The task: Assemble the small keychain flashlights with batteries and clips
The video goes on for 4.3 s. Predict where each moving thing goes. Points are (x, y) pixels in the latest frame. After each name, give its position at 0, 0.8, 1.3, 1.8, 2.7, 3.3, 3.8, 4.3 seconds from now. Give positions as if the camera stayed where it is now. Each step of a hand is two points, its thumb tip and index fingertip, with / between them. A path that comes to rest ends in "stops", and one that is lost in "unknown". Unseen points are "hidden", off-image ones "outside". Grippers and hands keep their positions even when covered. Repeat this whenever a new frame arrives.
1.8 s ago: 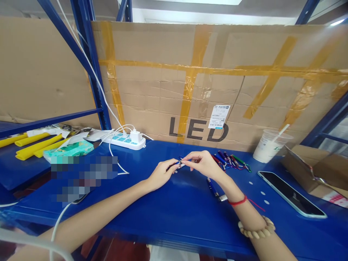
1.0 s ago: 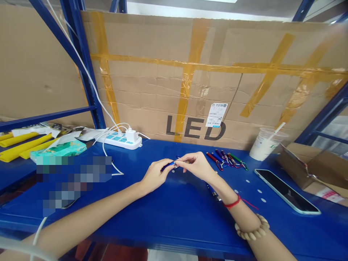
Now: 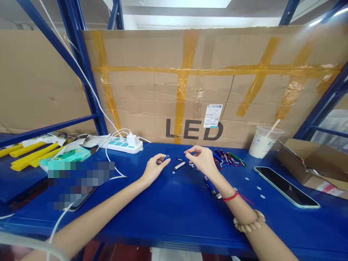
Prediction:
blue keychain flashlight body: (165, 159) (171, 166) (170, 169) (172, 168) (165, 160) (163, 158) (174, 164) (166, 159)
left hand: (171, 159)/(169, 159) (175, 166)/(178, 168) (173, 168)/(176, 171) (175, 169)/(177, 171) (173, 160)/(172, 161) (169, 156)/(169, 159) (178, 167)/(178, 165) (173, 160)/(172, 159)
right hand: (186, 153)/(186, 154) (175, 163)/(176, 162) (174, 166)/(177, 167) (176, 167)/(177, 168) (199, 159)/(201, 156) (199, 156)/(201, 155) (181, 157)/(181, 157) (202, 160)/(203, 157)

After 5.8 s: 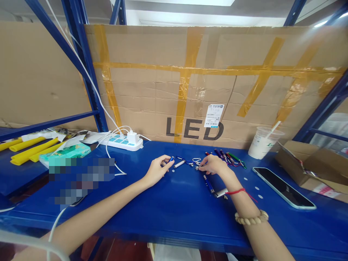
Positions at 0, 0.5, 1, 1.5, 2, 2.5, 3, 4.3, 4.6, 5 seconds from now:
blue keychain flashlight body: (169, 160) (170, 160) (170, 161) (170, 161) (173, 164) (174, 165) (173, 167) (166, 159) stops
small silver button battery: hidden hidden (196, 167) (187, 164) (179, 163) (179, 163) (178, 166) hidden hidden hidden
left hand: (175, 161)/(174, 161) (175, 161)/(174, 161) (176, 162)/(174, 161) (176, 162)/(175, 161) (177, 165)/(178, 166) (176, 166)/(179, 168) (175, 168)/(176, 171) (172, 159)/(170, 160) stops
right hand: (200, 169)/(202, 166) (199, 169)/(201, 164) (198, 166)/(199, 164) (186, 164)/(189, 164) (178, 162)/(178, 160) (177, 164)/(177, 161) (176, 165)/(179, 166) (201, 163)/(201, 160) (206, 165)/(205, 161) (198, 158)/(198, 156)

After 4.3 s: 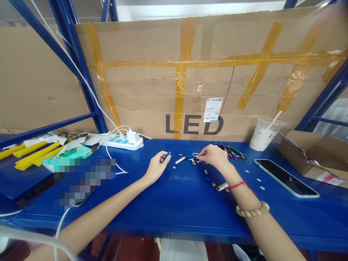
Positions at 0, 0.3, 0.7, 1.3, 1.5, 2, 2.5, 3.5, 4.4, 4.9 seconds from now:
blue keychain flashlight body: (166, 156) (166, 155) (167, 156) (167, 155) (167, 155) (168, 156) (168, 157) (171, 162) (168, 159) (164, 155)
left hand: (171, 155)/(170, 157) (171, 155)/(171, 157) (172, 155)/(171, 158) (172, 155)/(171, 158) (171, 155)/(171, 158) (172, 156)/(172, 158) (173, 156)/(175, 158) (174, 162)/(178, 163) (172, 158)/(173, 157) (169, 155)/(169, 155)
right hand: (201, 158)/(202, 155) (207, 160)/(206, 157) (198, 153)/(198, 151) (198, 161)/(200, 157) (199, 162)/(200, 157) (201, 161)/(203, 156) (188, 149)/(190, 147) (177, 158)/(179, 159) (186, 150)/(189, 149) (201, 161)/(206, 159)

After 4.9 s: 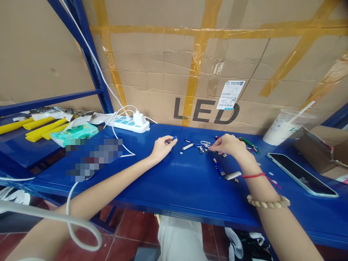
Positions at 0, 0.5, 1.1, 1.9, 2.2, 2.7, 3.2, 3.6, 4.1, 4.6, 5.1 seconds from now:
blue keychain flashlight body: (172, 139) (172, 138) (175, 140) (175, 141) (177, 143) (176, 141) (178, 143) (180, 147) (180, 150) (179, 148) (178, 145)
small silver button battery: hidden hidden hidden hidden (203, 141) (192, 140) (184, 138) (185, 144) stops
left hand: (177, 140)/(176, 140) (180, 136)/(178, 139) (182, 137)/(181, 141) (182, 142)/(179, 141) (183, 144)/(184, 143) (181, 142)/(180, 140) (184, 143)/(184, 143) (183, 148)/(186, 149) (183, 151)/(185, 150) (185, 149)/(184, 148) (184, 144)/(184, 144)
right hand: (210, 149)/(215, 148) (212, 142)/(216, 140) (216, 150)/(215, 147) (214, 151)/(215, 147) (205, 142)/(207, 138) (192, 140)/(196, 138) (187, 137)/(185, 137) (184, 144)/(183, 144) (185, 143)/(187, 149) (185, 143)/(185, 145) (186, 143)/(184, 141)

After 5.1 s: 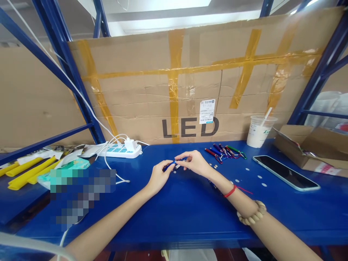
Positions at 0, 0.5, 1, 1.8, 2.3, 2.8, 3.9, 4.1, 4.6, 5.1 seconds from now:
small silver button battery: (175, 161) (175, 160) (175, 160) (175, 161) (176, 161) (176, 161) (175, 159) (179, 150) (175, 160) (177, 166)
right hand: (176, 162)/(175, 160) (175, 161)/(175, 159) (175, 161)/(174, 160) (175, 161)/(175, 161) (174, 160)/(177, 163) (174, 161)/(177, 163) (174, 159)/(176, 159) (178, 151)/(179, 152) (174, 159)/(175, 161) (175, 165)/(177, 167)

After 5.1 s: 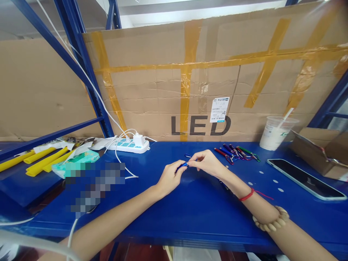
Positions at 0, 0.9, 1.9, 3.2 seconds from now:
blue keychain flashlight body: (182, 166) (182, 165) (178, 159) (176, 157)
blue flashlight end cap: hidden hidden (212, 168) (203, 163)
left hand: (186, 165)/(189, 167) (187, 165)/(190, 165) (186, 157)/(185, 161) (184, 156)/(181, 157)
right hand: (186, 163)/(186, 164) (186, 161)/(188, 165) (215, 164)/(211, 162) (198, 168)/(196, 166)

